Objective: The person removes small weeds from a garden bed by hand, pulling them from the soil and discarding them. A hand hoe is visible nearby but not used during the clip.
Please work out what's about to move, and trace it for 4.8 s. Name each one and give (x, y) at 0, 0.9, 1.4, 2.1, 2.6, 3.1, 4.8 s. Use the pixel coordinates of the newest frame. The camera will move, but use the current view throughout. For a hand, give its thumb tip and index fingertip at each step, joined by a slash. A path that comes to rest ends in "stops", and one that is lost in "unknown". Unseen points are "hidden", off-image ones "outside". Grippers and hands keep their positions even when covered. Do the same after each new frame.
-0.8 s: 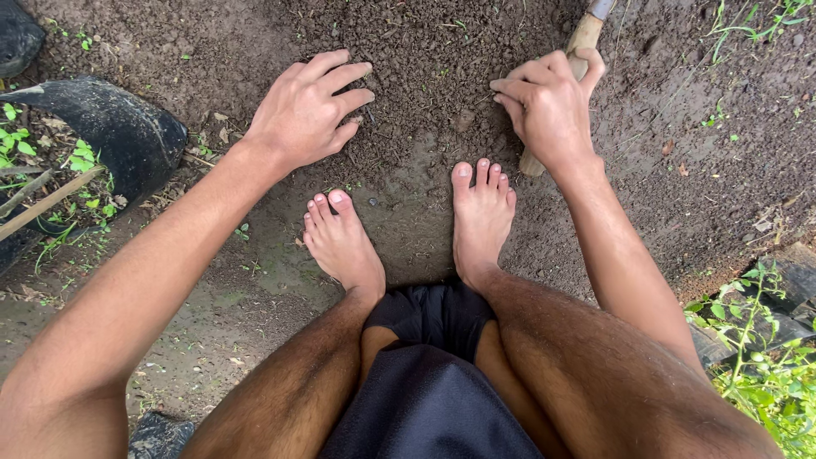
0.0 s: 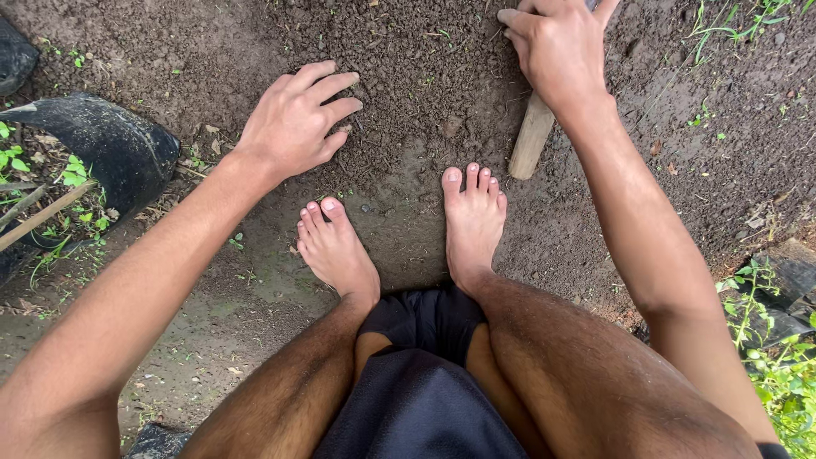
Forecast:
clump of soil with small weeds: hidden hidden hidden (482, 44) (471, 74) (462, 99) hidden
left hand: (343, 131)/(353, 105) (340, 83)/(337, 59) (360, 100)/(334, 15) (344, 34)/(357, 26) (346, 61)/(332, 40) (359, 94)/(357, 71) (384, 162)/(387, 141)
right hand: (526, 34)/(512, 26) (678, 36)/(677, 24) (504, 61)/(541, 8) (485, 22)/(473, 13) (370, 166)/(363, 144) (473, 92)/(476, 83) (493, 137)/(493, 109)

